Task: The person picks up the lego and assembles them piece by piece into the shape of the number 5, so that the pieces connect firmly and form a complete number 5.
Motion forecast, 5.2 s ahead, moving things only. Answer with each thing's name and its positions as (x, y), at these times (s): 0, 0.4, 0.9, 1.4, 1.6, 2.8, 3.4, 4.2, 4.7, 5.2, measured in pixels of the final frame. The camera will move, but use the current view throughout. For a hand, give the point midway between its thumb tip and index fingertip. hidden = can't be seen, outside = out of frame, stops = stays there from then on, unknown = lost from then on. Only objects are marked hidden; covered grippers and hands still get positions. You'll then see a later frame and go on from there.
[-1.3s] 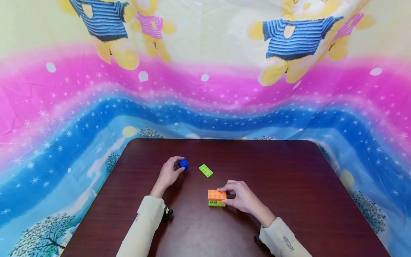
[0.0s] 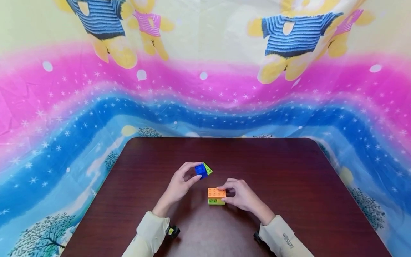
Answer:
blue square lego brick: (201, 171) (204, 178) (209, 186) (211, 188) stops
left hand: (203, 171) (207, 177) (212, 186) (214, 188) (215, 189) stops

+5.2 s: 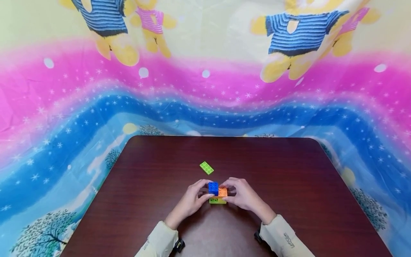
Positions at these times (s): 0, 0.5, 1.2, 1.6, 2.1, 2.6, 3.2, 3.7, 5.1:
left hand: (217, 191) (217, 191) (217, 191) (216, 190) (212, 188) (204, 169) (207, 163) (209, 168) (211, 166)

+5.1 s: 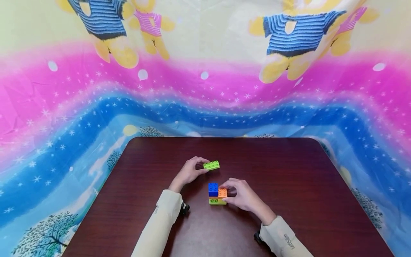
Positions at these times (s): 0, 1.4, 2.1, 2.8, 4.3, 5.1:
lime green flat lego plate: (211, 166) (217, 176) (218, 184) stops
left hand: (211, 167) (215, 178) (216, 187) stops

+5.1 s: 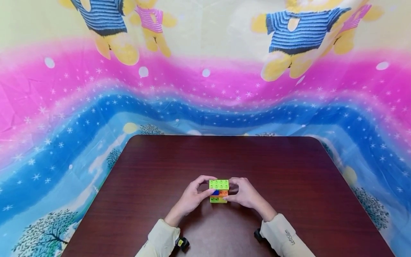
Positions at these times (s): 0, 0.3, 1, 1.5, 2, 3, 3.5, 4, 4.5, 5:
blue square lego brick: (216, 192) (216, 192) (216, 192) (216, 192) (216, 192) (216, 192) (216, 192) (216, 192) (215, 178) (216, 164)
lime green flat lego plate: (219, 184) (219, 185) (219, 185) (219, 185) (219, 185) (219, 185) (219, 185) (218, 184) (219, 168) (219, 155)
orange, yellow and green lego stack: (219, 197) (219, 197) (219, 197) (219, 197) (219, 197) (219, 197) (219, 197) (219, 197) (219, 185) (221, 175)
left hand: (218, 185) (218, 185) (218, 185) (218, 185) (218, 186) (218, 186) (217, 185) (218, 186) (216, 169) (216, 156)
right hand: (225, 193) (224, 194) (224, 194) (224, 194) (224, 194) (225, 194) (224, 194) (224, 194) (224, 180) (225, 167)

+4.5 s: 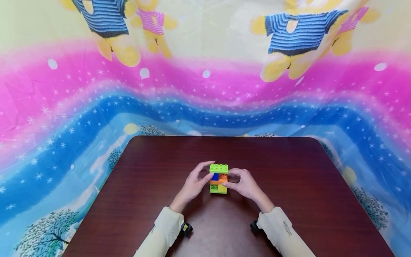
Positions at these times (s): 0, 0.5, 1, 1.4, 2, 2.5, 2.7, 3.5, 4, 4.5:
blue square lego brick: (216, 177) (216, 164) (216, 160) stops
lime green flat lego plate: (219, 168) (219, 156) (219, 153) (220, 152) (220, 152) (219, 153) stops
orange, yellow and green lego stack: (220, 185) (221, 175) (220, 172) stops
left hand: (216, 169) (216, 157) (216, 153) (217, 155) (216, 156) (216, 157) stops
right hand: (224, 180) (226, 167) stops

